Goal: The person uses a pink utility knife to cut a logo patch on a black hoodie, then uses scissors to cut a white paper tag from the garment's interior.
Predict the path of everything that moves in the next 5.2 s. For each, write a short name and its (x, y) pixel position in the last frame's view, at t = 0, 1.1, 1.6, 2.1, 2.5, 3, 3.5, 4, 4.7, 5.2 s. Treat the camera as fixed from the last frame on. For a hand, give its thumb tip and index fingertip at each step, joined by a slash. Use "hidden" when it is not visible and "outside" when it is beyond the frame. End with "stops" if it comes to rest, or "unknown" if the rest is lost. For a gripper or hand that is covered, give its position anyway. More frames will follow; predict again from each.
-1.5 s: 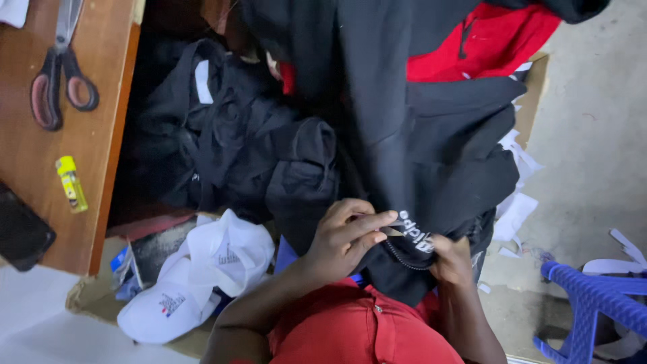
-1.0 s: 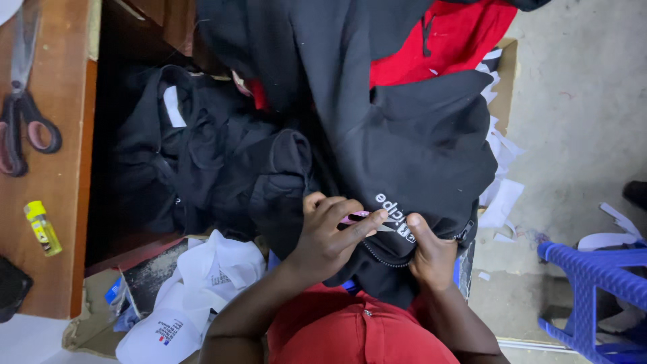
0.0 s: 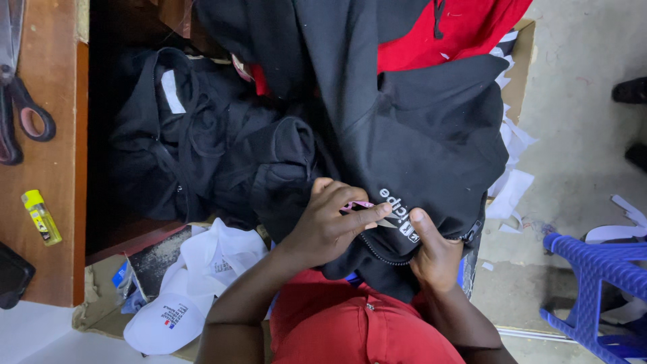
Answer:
pink thread snips: (366, 210) (362, 211) (362, 210) (361, 210) (361, 210) (360, 210) (360, 210) (360, 211) (357, 229) (356, 231)
left hand: (376, 223)/(390, 211) (373, 226)/(387, 213) (373, 224)/(386, 215) (370, 218)/(386, 214) (370, 218)/(387, 214) (370, 224)/(385, 215) (371, 223)/(384, 215) (369, 220)/(386, 216) (371, 235)/(369, 218) (374, 235)/(372, 219)
right hand: (417, 203)/(432, 189) (410, 205)/(427, 189) (411, 209)/(426, 192) (405, 208)/(421, 193) (407, 206)/(422, 192) (408, 207)/(423, 190) (408, 209)/(424, 193) (407, 210)/(422, 194) (421, 224)/(417, 206) (418, 225)/(411, 204)

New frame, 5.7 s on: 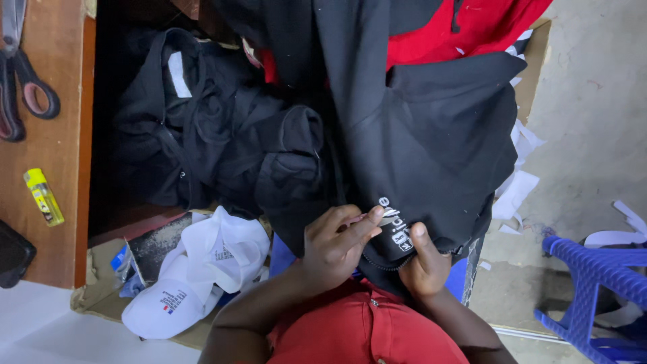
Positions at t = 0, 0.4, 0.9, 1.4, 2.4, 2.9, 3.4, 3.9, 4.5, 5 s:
pink thread snips: (366, 219) (365, 221) (361, 219) (362, 220) (359, 210) (359, 210) (358, 209) (360, 207) (362, 204) (372, 227)
left hand: (376, 226)/(382, 210) (374, 225)/(378, 204) (371, 226)/(376, 207) (376, 226)/(380, 206) (364, 221)/(380, 208) (365, 222)/(380, 209) (364, 220)/(379, 209) (367, 216)/(378, 213) (368, 211)/(384, 211) (384, 236)/(388, 218)
right hand: (427, 222)/(430, 202) (430, 224)/(421, 203) (435, 222)/(410, 203) (434, 225)/(406, 203) (428, 216)/(427, 191) (427, 219)/(426, 193) (429, 220)/(428, 195) (428, 217)/(423, 193) (418, 220)/(417, 193) (440, 226)/(428, 205)

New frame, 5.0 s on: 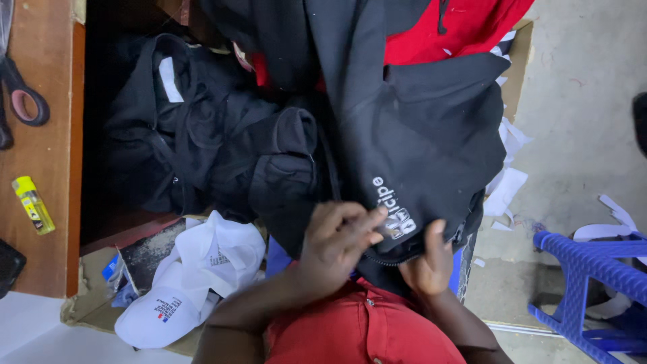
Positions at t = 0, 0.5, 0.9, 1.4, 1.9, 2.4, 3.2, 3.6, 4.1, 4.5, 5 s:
pink thread snips: (368, 224) (378, 248) (379, 254) (378, 253) (372, 251) (365, 256) (191, 210) (96, 186) (43, 206) outside outside
yellow lighter: (33, 205) (33, 205) (33, 205) (33, 205) (33, 205) (33, 205) (33, 205) (33, 205) (28, 184) (309, 206) (367, 211)
left hand: (380, 233)/(383, 214) (392, 257)/(389, 239) (395, 261)/(389, 243) (389, 260)/(384, 239) (387, 260)/(382, 238) (383, 250)/(382, 236) (373, 238)/(383, 224) (127, 187)/(89, 175) (24, 185)/(9, 189) (283, 209)/(285, 193) (369, 213)/(378, 221)
right hand: (434, 222)/(421, 202) (426, 227)/(422, 205) (424, 229)/(421, 212) (421, 231)/(418, 210) (405, 239)/(417, 219) (412, 231)/(411, 217) (394, 239)/(420, 213) (416, 215)/(403, 197) (401, 225)/(418, 204) (399, 232)/(403, 218) (406, 237)/(412, 204)

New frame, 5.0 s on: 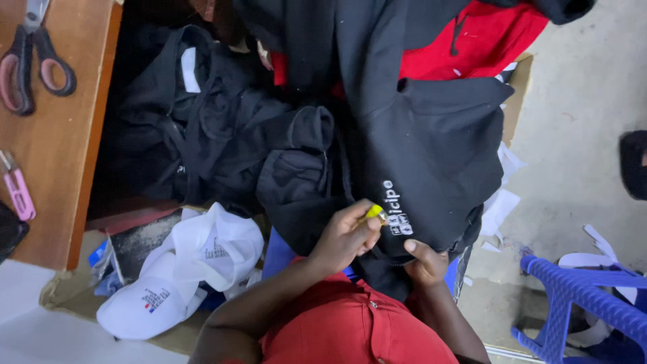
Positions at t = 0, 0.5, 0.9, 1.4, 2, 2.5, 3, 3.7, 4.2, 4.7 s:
yellow lighter: (371, 214) (365, 210) (371, 206) (373, 213) hidden hidden (396, 253) (368, 195) (374, 221) (382, 253)
left hand: (374, 215)/(381, 224) (366, 188)/(364, 219) (371, 188)/(363, 217) (377, 198)/(366, 224) (378, 211)/(365, 231) (381, 219)/(365, 239) (401, 231)/(392, 253) (369, 177)/(363, 208) (378, 192)/(364, 215) (382, 254)/(378, 258)
right hand: (406, 243)/(415, 211) (404, 250)/(416, 227) (401, 248)/(415, 222) (400, 247)/(412, 220) (402, 249)/(411, 226) (401, 249)/(414, 223) (406, 255)/(415, 227) (407, 257)/(408, 218) (404, 252)/(404, 212) (445, 227)/(418, 203)

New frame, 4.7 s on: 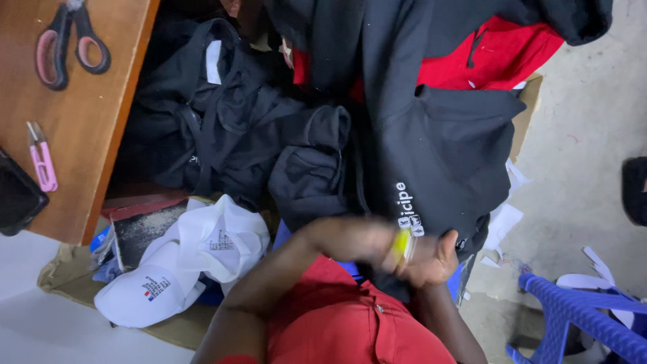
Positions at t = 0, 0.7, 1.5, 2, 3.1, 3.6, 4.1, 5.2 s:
pink thread snips: (41, 159) (198, 188) (348, 216) (388, 212) (390, 210) (387, 211) (371, 187) (340, 102)
yellow lighter: (402, 246) (39, 131) (88, 114) stops
black hoodie with white logo: (427, 188) (416, 175) (430, 186) (440, 183) (440, 183) (439, 184) (435, 192) (425, 194)
left hand: (401, 248)/(395, 253) (45, 138)/(15, 124) (335, 220)/(339, 204) (391, 226)/(412, 213) (395, 224)/(411, 215) (396, 222)/(410, 211) (396, 188)/(393, 159) (359, 111)/(355, 116)
right hand: (458, 229)/(432, 204) (401, 235)/(420, 212) (404, 233)/(427, 202) (416, 230)/(435, 206) (415, 232)/(434, 209) (415, 231)/(429, 209) (444, 225)/(424, 213) (435, 180)/(439, 161)

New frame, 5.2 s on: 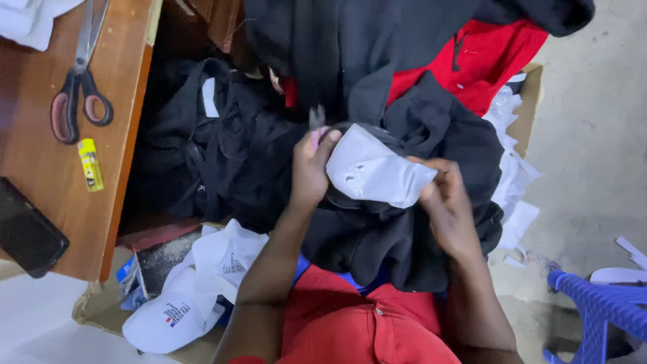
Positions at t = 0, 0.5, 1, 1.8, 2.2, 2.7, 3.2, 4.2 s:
pink thread snips: (316, 129) (334, 162) (357, 189) (319, 194) (359, 194) (358, 205) (399, 239) (73, 218)
black hoodie with white logo: (409, 207) (414, 190) (393, 215) (399, 188) (402, 186) (397, 190) (386, 192) (372, 201)
white backing paper: (376, 170) (391, 224) (413, 142) (419, 195) (421, 200) (422, 197) (429, 190) (414, 193)
left hand: (336, 135)/(334, 140) (353, 161)/(351, 160) (365, 177)/(368, 181) (347, 200)/(341, 198) (395, 203)/(379, 196) (389, 219)/(385, 194) (408, 236)/(413, 212) (83, 113)/(56, 101)
right hand: (416, 194)/(420, 174) (399, 274)/(406, 268) (447, 149)/(472, 138) (430, 218)/(437, 214) (436, 204)/(453, 181) (433, 219)/(442, 215) (418, 209)/(401, 206) (400, 215)/(399, 206)

